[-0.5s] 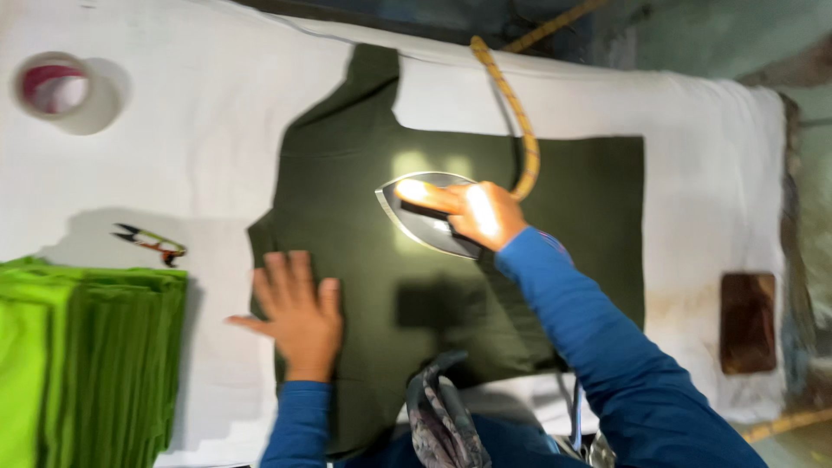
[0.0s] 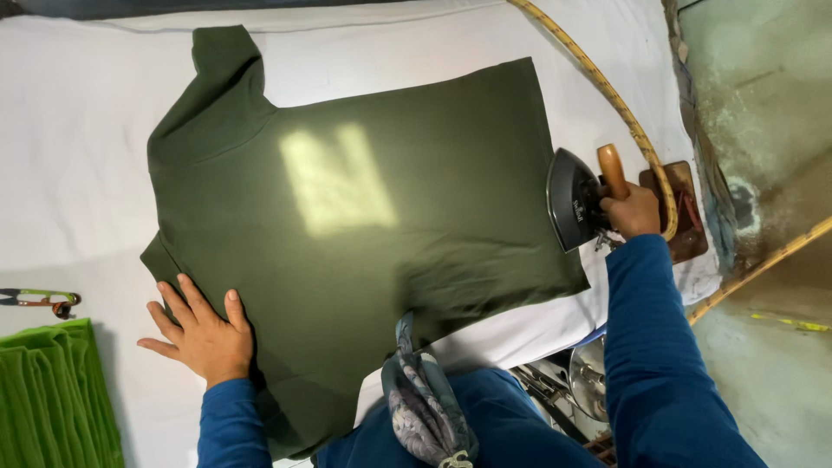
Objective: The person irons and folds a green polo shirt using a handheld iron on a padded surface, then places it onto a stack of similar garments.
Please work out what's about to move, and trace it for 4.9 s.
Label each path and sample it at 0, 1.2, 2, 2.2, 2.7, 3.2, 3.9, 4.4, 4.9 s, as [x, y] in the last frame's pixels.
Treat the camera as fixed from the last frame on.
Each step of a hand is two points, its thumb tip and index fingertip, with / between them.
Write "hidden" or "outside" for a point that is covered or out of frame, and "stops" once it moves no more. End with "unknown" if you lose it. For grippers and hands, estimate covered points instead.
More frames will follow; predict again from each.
steam iron with wooden handle: [585, 199] [164, 268] [569, 246] [487, 266] [267, 347] [368, 299] [541, 300] [429, 357] [487, 309]
dark olive green polo shirt: [354, 221] [354, 221] [355, 227] [361, 229] [374, 225] [372, 218] [376, 234] [380, 238] [357, 236]
left hand: [232, 299]/[180, 286] [177, 343]/[158, 344] [204, 372]/[203, 376] [206, 380]/[212, 388] [262, 437]/[260, 465] [255, 443]/[252, 461] [402, 381]/[403, 372] [354, 433]/[359, 429] [300, 425]/[299, 413]
right hand: [604, 214]/[598, 202] [179, 259]/[186, 261] [594, 261]/[590, 245] [510, 278]/[506, 258] [280, 374]/[290, 359] [391, 322]/[388, 318] [562, 325]/[562, 313] [450, 383]/[456, 373] [498, 331]/[506, 328]

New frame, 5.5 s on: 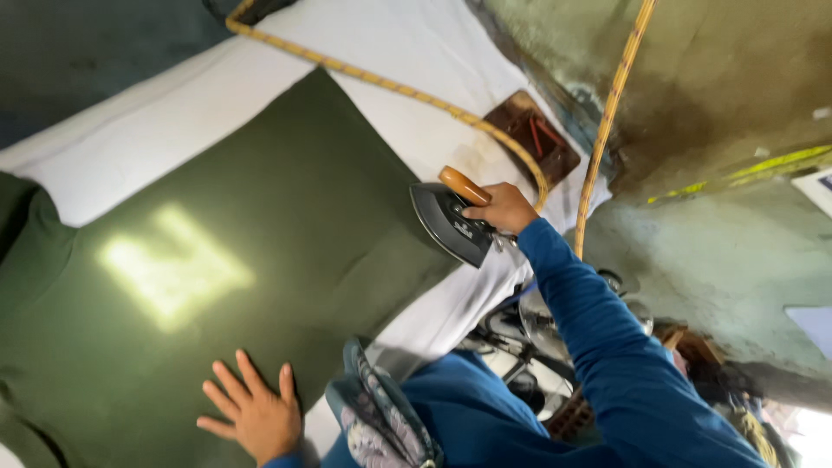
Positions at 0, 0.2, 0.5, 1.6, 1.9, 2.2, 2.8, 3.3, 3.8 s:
steam iron with wooden handle: [455, 218] [498, 174] [522, 139] [517, 146] stops
dark olive green polo shirt: [208, 286] [208, 286] [208, 286] [208, 286] [230, 291] [246, 281] [209, 283] [208, 268] [208, 268]
left hand: [287, 372]/[237, 361] [288, 373]/[240, 361] [293, 346]/[257, 335] [334, 332]/[315, 306] outside outside outside [243, 383]/[184, 373] outside
right hand: [466, 221]/[483, 216] [504, 174]/[514, 155] [525, 133]/[540, 133] [412, 239]/[406, 207] [447, 236]/[449, 215] [464, 248]/[479, 247] [430, 181]/[428, 182] [390, 220]/[398, 190] [394, 221]/[405, 191]

